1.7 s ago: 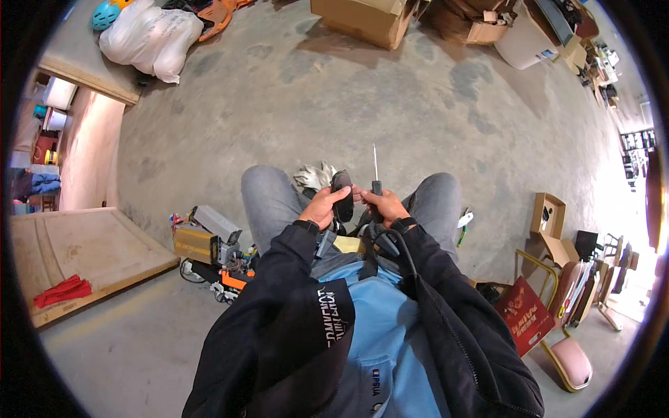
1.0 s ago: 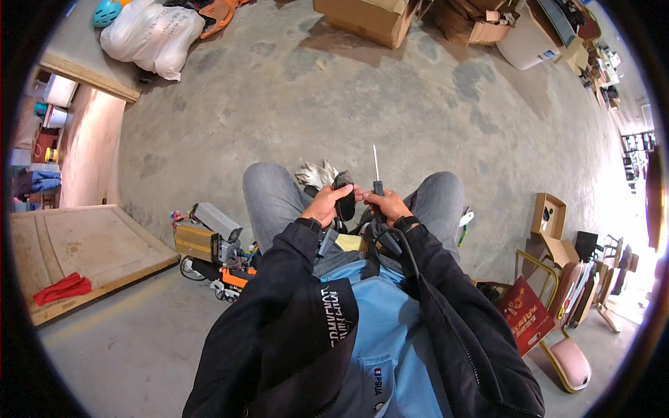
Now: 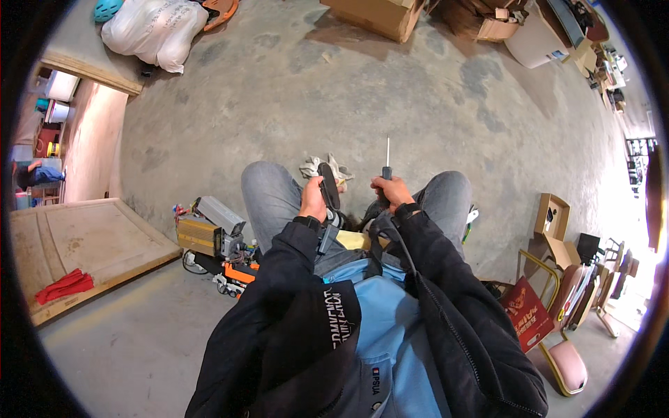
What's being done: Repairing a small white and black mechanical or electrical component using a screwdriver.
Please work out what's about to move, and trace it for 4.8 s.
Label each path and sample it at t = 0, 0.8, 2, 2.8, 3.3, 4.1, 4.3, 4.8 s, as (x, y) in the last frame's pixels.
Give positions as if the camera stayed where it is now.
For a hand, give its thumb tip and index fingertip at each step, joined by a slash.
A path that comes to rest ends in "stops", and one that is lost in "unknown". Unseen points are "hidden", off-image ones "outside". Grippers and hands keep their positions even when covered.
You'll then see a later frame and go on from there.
screwdriver with black and red handle: (387, 170) (395, 175) (382, 187) stops
black and white component: (328, 186) (341, 179) (338, 179) (340, 180) stops
left hand: (320, 177)/(332, 175) (330, 169)/(346, 166) (332, 172)/(339, 161) (336, 174)/(339, 162) (338, 176)/(341, 162) (340, 179)/(342, 169) stops
right hand: (374, 179)/(373, 184) (403, 189)/(401, 180) (406, 188)/(404, 184) (408, 184)/(406, 189) (411, 184)/(405, 191) (408, 184)/(403, 185) stops

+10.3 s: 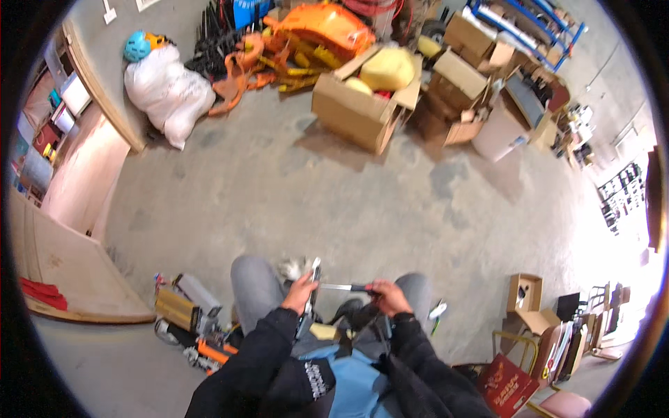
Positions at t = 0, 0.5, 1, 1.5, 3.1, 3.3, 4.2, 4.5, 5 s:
screwdriver with black and red handle: (354, 287) (357, 283) (358, 283) (362, 278) (335, 269) (334, 273) (358, 260) (343, 261) (367, 257)
black and white component: (313, 284) (317, 279) (317, 280) (321, 273) (330, 276) (330, 281) (314, 279) (305, 292) (305, 285)
left hand: (316, 283)/(315, 273) (321, 278)/(319, 270) (321, 279)/(321, 271) (325, 278)/(324, 267) (329, 272)/(336, 268) (329, 277)/(334, 277) (317, 272)/(317, 270) (307, 286)/(310, 285) (308, 284)/(310, 280)
right hand: (376, 286)/(373, 283) (379, 282)/(376, 278) (379, 278)/(376, 280) (385, 277)/(382, 280) (336, 282)/(344, 279) (335, 285)/(342, 279) (354, 271)/(356, 275) (339, 273)/(343, 277) (357, 267)/(358, 271)

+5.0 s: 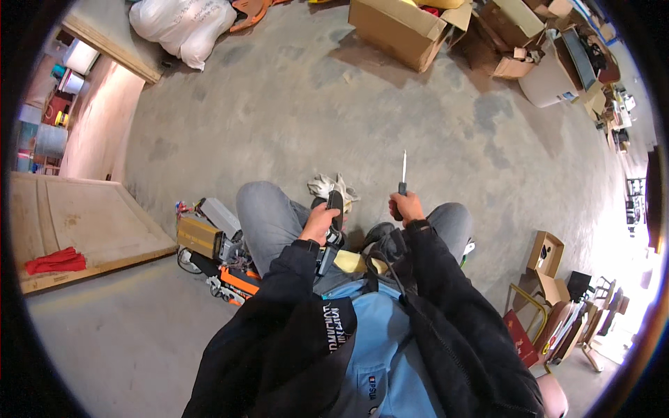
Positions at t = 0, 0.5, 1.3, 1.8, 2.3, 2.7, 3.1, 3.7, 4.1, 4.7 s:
screwdriver with black and red handle: (402, 186) (412, 205) (408, 197) (408, 191) (404, 182) (399, 183) (391, 177) (404, 184) (402, 189) (389, 185)
black and white component: (334, 212) (341, 210) (384, 196) (381, 195) (376, 195) (376, 197) (370, 197) (377, 185) (385, 186) (370, 185)
left hand: (338, 211)/(341, 207) (346, 217)/(344, 211) (381, 206)/(377, 191) (366, 197)/(363, 197) (362, 190)/(381, 201) (364, 189)/(382, 201) (363, 194)/(375, 201) (375, 187)/(381, 192) (383, 189)/(387, 194) (372, 185)/(372, 191)
right hand: (392, 196)/(392, 200) (405, 206)/(405, 211) (395, 198)/(394, 196) (392, 192)/(396, 192) (388, 187)/(390, 187) (386, 190)/(385, 191) (378, 187)/(376, 183) (391, 189)/(391, 189) (401, 191)/(399, 197) (392, 188)/(392, 191)

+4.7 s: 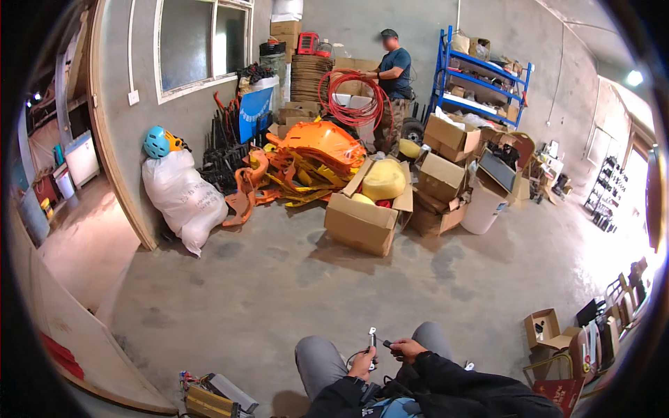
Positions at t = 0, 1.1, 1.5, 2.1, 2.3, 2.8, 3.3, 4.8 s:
black and white component: (372, 348) (358, 352) (357, 353) (351, 354) (353, 352) (357, 350) (354, 354) (350, 345)
left hand: (374, 347)/(375, 352) (356, 350)/(359, 357) (358, 351)/(359, 357) (347, 352)/(355, 360) (352, 350)/(355, 357) (357, 348)/(358, 355) (354, 353)/(356, 359) (344, 344)/(351, 348)
right hand: (390, 346)/(390, 348) (387, 346)/(383, 346) (393, 349)/(390, 346) (398, 349)/(395, 346) (398, 351)/(394, 347) (400, 347)/(395, 345) (409, 346)/(405, 345) (410, 346)/(405, 346)

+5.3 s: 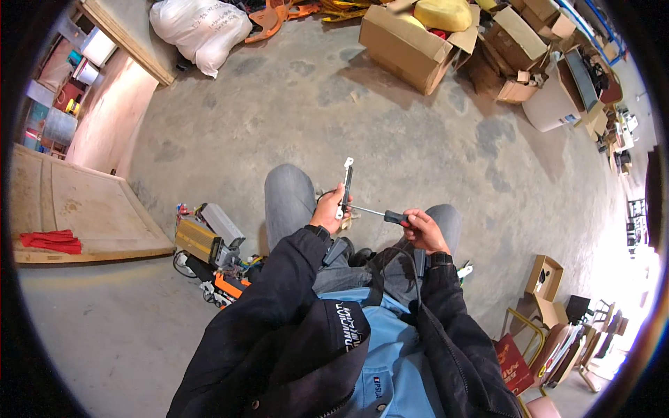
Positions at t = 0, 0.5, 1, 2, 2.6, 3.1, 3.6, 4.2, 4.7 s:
left hand: (340, 184)/(346, 193) (337, 192)/(343, 202) (345, 189)/(348, 197) (341, 190)/(344, 199) (344, 185)/(348, 197) (342, 191)/(347, 202) (341, 190)/(347, 201) (345, 192)/(353, 198) (351, 192)/(357, 195)
right hand: (411, 216)/(406, 213) (407, 216)/(397, 224) (410, 211)/(404, 219) (409, 209)/(399, 223) (414, 206)/(407, 217) (408, 219)/(407, 213) (412, 213)/(408, 212) (417, 213)/(411, 211) (422, 209)/(418, 207)

